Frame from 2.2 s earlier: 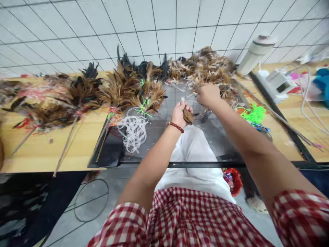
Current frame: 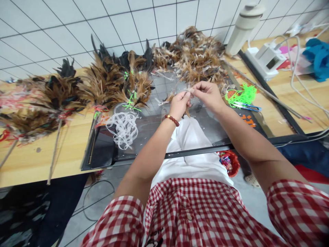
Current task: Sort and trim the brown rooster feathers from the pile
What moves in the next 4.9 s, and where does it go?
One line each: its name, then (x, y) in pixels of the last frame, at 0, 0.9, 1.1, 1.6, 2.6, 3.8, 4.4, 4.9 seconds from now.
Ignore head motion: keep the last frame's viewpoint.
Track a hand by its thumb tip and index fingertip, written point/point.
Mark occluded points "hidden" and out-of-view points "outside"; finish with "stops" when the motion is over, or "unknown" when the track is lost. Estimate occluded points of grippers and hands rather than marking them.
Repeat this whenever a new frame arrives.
brown feather bundle: (188, 106) (189, 111) (190, 112) (187, 99) hidden (182, 108) (190, 105) (188, 106)
neon green tie string: hidden hidden hidden hidden hidden (230, 95) (201, 91) (191, 95)
right hand: (188, 89)/(194, 92) (194, 90)/(188, 94) (193, 90)/(188, 94) (185, 96)/(183, 95) unknown

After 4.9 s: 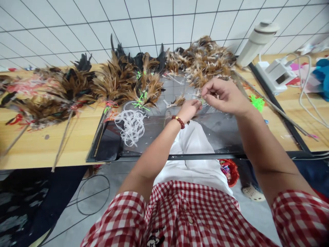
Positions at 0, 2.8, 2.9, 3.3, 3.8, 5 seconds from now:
neon green tie string: (202, 101) (199, 102) (200, 102) (197, 97) stops
left hand: (204, 100)/(199, 108) (196, 102)/(193, 108) unknown

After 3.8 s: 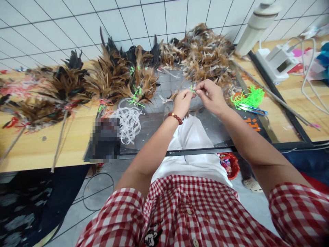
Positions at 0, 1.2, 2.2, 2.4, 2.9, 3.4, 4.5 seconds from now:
brown feather bundle: (189, 106) (188, 100) (187, 108) (188, 111) (188, 112) (190, 108) (193, 97)
neon green tie string: (192, 89) (191, 90) (196, 94) (197, 96) (195, 90) (192, 91) (195, 92)
left hand: (192, 92)/(193, 98) (193, 89)/(192, 91) (194, 92)/(193, 98) (195, 98)/(194, 102) (199, 94)/(195, 102) (199, 92)/(195, 98) (193, 88)/(196, 90)

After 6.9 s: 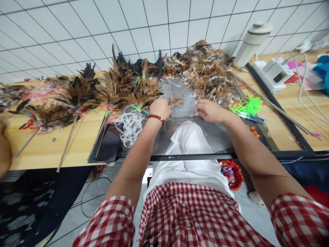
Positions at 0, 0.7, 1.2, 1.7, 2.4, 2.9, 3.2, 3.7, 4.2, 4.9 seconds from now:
small brown feather tuft: (174, 102) (175, 107) (180, 91) (191, 94) (188, 98) (143, 92) (138, 100) hidden hidden hidden
left hand: (168, 107)/(167, 107) (177, 109)/(179, 108) (182, 99)/(176, 103) (185, 105)/(182, 103) (187, 108)/(186, 111) (136, 100)/(137, 100) (136, 108)/(134, 109) (184, 94)/(187, 92) (182, 99)/(184, 95) (185, 96)/(186, 101)
right hand: (198, 115)/(198, 116) (193, 104)/(197, 105) (188, 104)/(190, 105) (191, 101)/(195, 104) (186, 105)/(191, 108) (192, 99)/(196, 101) (191, 100)/(195, 102) (193, 107)/(191, 107) (194, 94)/(194, 96) (186, 94)/(190, 94)

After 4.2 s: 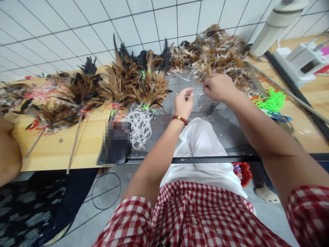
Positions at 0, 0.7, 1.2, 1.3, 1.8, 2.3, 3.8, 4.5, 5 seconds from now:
wispy brown and white feathers: (204, 81) (199, 85) (199, 90) (200, 88) (199, 95) (199, 88) (176, 87) stops
left hand: (192, 93)/(195, 89) (196, 91)/(197, 96) (196, 94)/(197, 100) (196, 95)/(197, 100) (196, 97)/(198, 102) (196, 90)/(197, 91) (184, 84)/(183, 91) (186, 87)/(185, 92) (186, 88)/(186, 93)
right hand: (205, 88)/(205, 90) (198, 88)/(202, 88) (199, 92)/(197, 92) (202, 88)/(202, 90) (200, 92)/(197, 95) (199, 87)/(201, 91) (201, 82)/(196, 83) (203, 79)/(203, 80) (203, 69)/(201, 70)

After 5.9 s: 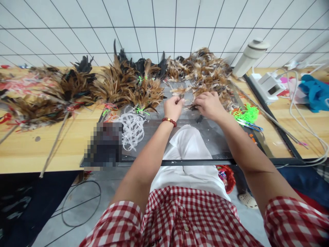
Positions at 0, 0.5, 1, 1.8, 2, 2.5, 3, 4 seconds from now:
brown and black feather bunch: (193, 104) (195, 101) (195, 95) (195, 96) (193, 93) (192, 92) (190, 93) (192, 95)
left hand: (183, 99)/(182, 103) (190, 107)/(189, 110) (193, 105)/(190, 107) (192, 104)/(189, 106) (192, 100)/(188, 104) (193, 98)/(188, 102) (194, 102)/(187, 102) (190, 106)/(187, 105)
right hand: (196, 106)/(192, 107) (197, 98)/(196, 94) (190, 104)/(194, 105) (190, 102)/(197, 106) (192, 99)/(196, 103) (191, 101)/(196, 104) (191, 101)/(195, 104) (190, 103)/(196, 108)

